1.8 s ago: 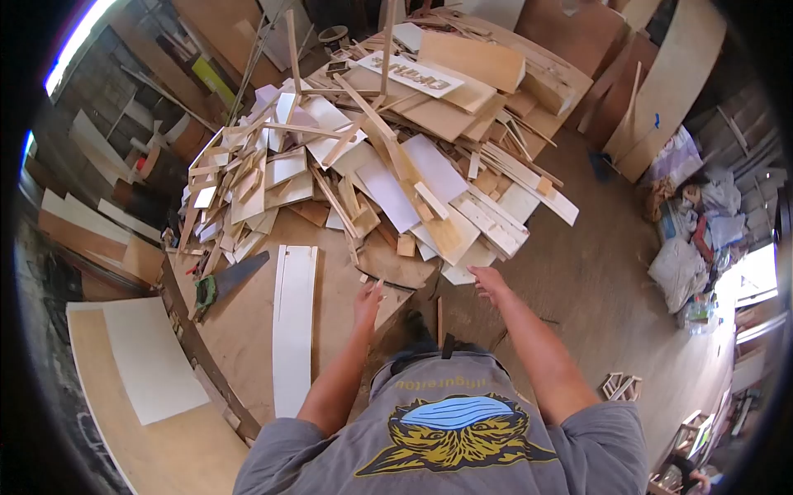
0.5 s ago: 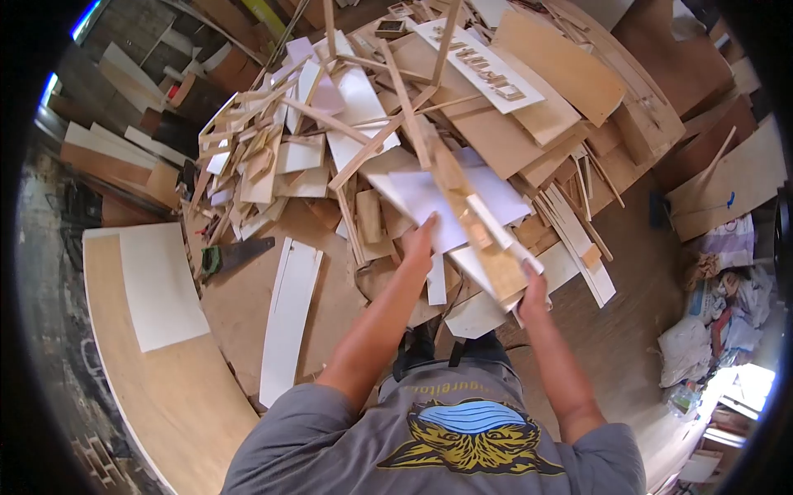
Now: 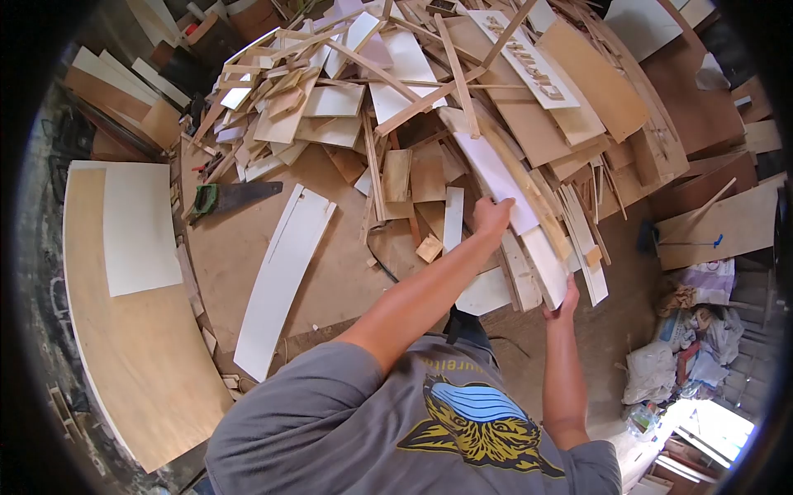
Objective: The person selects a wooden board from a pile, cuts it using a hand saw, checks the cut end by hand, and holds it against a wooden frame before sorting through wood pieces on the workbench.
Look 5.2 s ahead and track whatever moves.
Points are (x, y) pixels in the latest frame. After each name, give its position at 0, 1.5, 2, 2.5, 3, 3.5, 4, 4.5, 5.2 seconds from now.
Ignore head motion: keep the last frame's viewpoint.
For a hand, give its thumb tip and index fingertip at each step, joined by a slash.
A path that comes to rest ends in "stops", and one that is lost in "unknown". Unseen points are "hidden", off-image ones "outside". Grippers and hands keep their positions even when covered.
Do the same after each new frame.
small tapered brown tool: hidden hidden hidden hidden (404, 157) (285, 238) (258, 228) stops
pale lavender rectangular panel: (496, 179) (529, 165) (543, 151) (547, 147) (511, 177) (485, 197) stops
wide off-white board: (523, 229) (508, 191) (540, 255) stops
left hand: (509, 200)/(502, 202) (505, 199)/(503, 201) (414, 122)/(402, 131) (406, 143)/(401, 132) (397, 163)/(393, 154) (287, 237)/(289, 237) (255, 239)/(250, 243) (291, 269)/(260, 255) (278, 261)/(259, 267)
right hand: (570, 271)/(555, 262) (567, 214)/(569, 205) (576, 195)/(581, 194) (579, 186)/(587, 189) (536, 230)/(536, 210) (479, 256)/(491, 230) (388, 260)/(385, 236) (410, 272)/(409, 250) (420, 280)/(424, 257)

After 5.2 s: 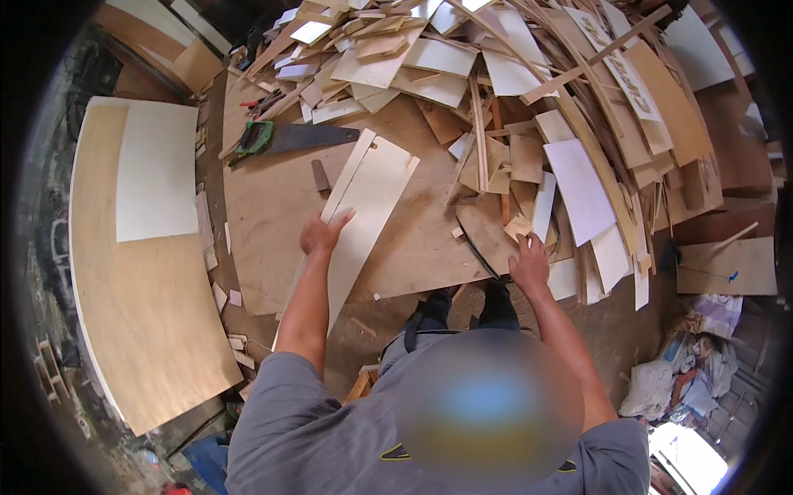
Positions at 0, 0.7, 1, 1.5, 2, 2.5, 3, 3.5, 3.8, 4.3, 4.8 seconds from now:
long white board with a notch and slit: (351, 229) (360, 237) (371, 279) (352, 320) (303, 300) (288, 383) (238, 368) (207, 366) (213, 330) (208, 311) (212, 313)
left hand: (353, 216)/(324, 221) (343, 243)/(333, 237) (354, 295)/(345, 282) (342, 320)/(340, 318) (267, 292)/(264, 264) (222, 368)/(191, 323) (189, 410)/(185, 358) (178, 396)/(181, 377) (181, 365)/(186, 343) (171, 348)/(180, 319) (178, 350)/(184, 321)
right hand: (513, 258)/(521, 235) (483, 314)/(504, 294) (458, 372)/(478, 352) (433, 387)/(429, 381) (297, 409)/(314, 402) outside (307, 485)/outside (198, 469)/outside (239, 400)/(251, 402) (313, 342)/(340, 332) (336, 380)/(353, 374)

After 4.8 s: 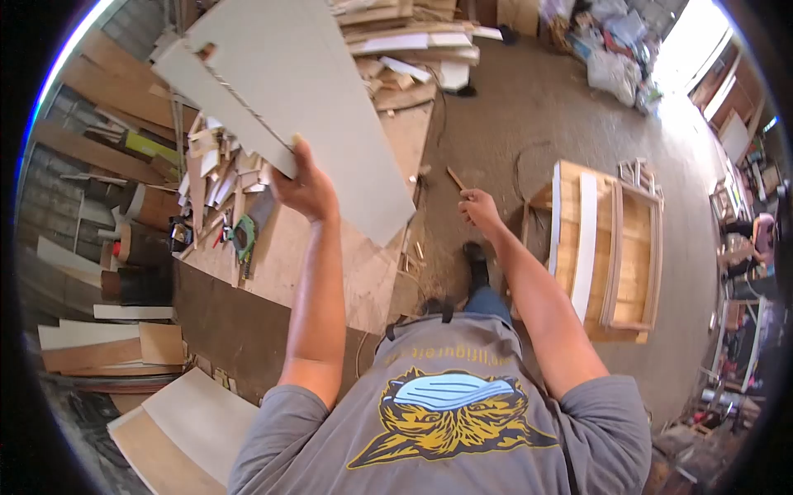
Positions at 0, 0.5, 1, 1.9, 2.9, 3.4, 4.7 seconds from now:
long white board with a notch and slit: (304, 105) (323, 109) (369, 157) (368, 252) (311, 186) (370, 245) (370, 272)
left hand: (298, 138)/(289, 147) (314, 148)/(307, 146) (246, 166)/(262, 132) (181, 195)/(209, 169) (306, 234)/(311, 227) (358, 249)/(349, 236) (365, 284)/(349, 263)
right hand: (461, 204)/(461, 193) (369, 68)/(390, 26) (449, 27)/(427, 25) (480, 102)/(419, 90) (371, 204)/(372, 206) (401, 245)/(405, 245) (396, 268)/(400, 270)

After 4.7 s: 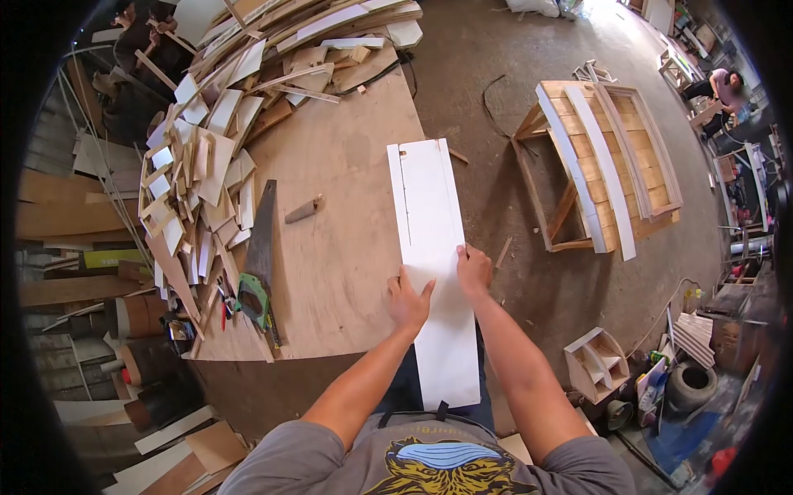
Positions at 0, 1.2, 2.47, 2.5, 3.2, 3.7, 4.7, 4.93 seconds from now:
long white board with a notch and slit: (436, 266) (439, 269) (434, 277) (432, 278) (413, 268) (413, 268) (442, 270) (440, 266)
hand saw with green handle: (259, 257) (259, 257) (259, 257) (259, 257) (247, 265) (250, 267) (476, 216) (472, 202)
left hand: (434, 283)/(400, 268) (444, 279)/(417, 255) (432, 285)/(406, 261) (429, 287)/(403, 262) (248, 313)/(242, 316) (254, 312)/(251, 312) (431, 194)/(420, 174) (423, 179)/(414, 158)
right hand: (461, 246)/(463, 247) (465, 259)/(468, 243) (452, 273)/(467, 247) (449, 277)/(465, 250) (264, 333)/(250, 311) (260, 319)/(255, 304) (490, 270)/(508, 247) (488, 254)/(506, 231)

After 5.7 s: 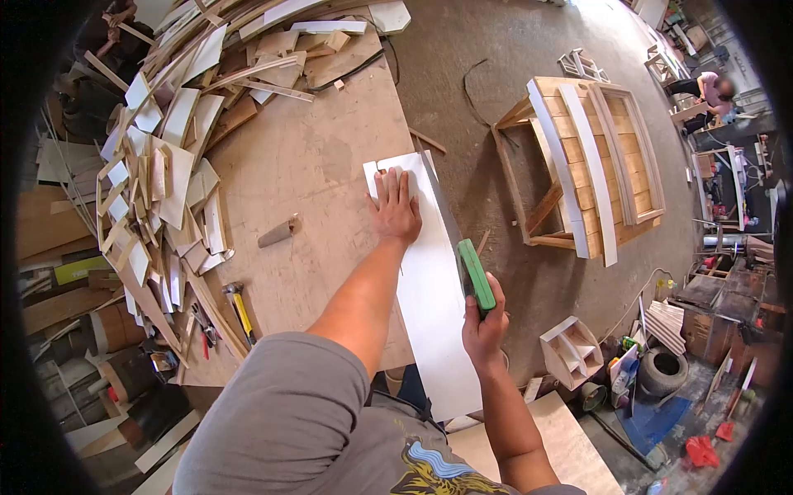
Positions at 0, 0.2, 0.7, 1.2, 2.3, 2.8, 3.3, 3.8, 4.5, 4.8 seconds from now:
long white board with a notch and slit: (430, 282) (428, 279) (425, 277) (421, 274) stops
hand saw with green handle: (457, 235) (457, 228) (458, 202) (440, 170) (445, 175) (457, 171) (463, 180) (443, 156) (445, 159) (454, 170)
right hand: (469, 299)/(489, 275) (469, 294)/(491, 270) (469, 273)/(489, 249) (447, 228)/(466, 209) (446, 229)/(462, 218) (458, 227)/(474, 216) (460, 249)/(477, 234) (445, 210)/(458, 200) (442, 205)/(456, 194) (449, 221)/(465, 210)

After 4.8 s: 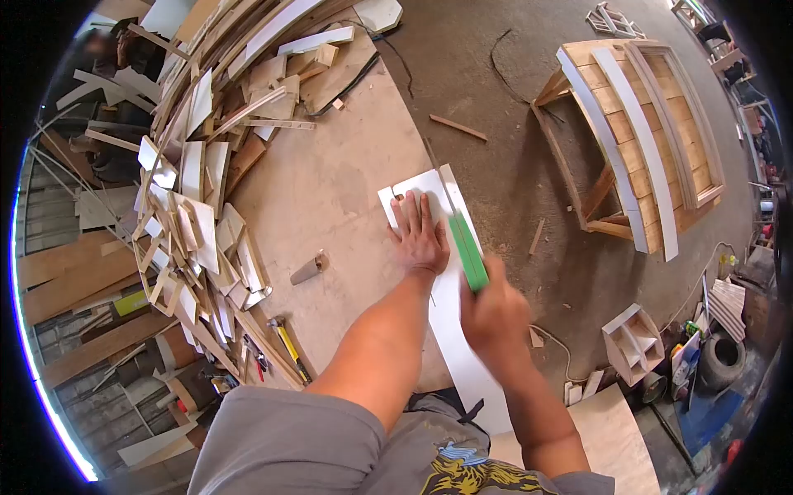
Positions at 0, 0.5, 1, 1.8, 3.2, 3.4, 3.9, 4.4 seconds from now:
hand saw with green handle: (455, 217) (448, 188) (465, 230) (453, 211) (459, 227) (449, 192) (464, 237) (442, 183)
right hand: (459, 275)/(478, 257) (458, 249)/(474, 233) (470, 284)/(490, 266) (461, 267)/(478, 256) (465, 288)/(486, 274) (455, 240)/(471, 228) (467, 308)/(491, 282) (444, 226)/(462, 217)

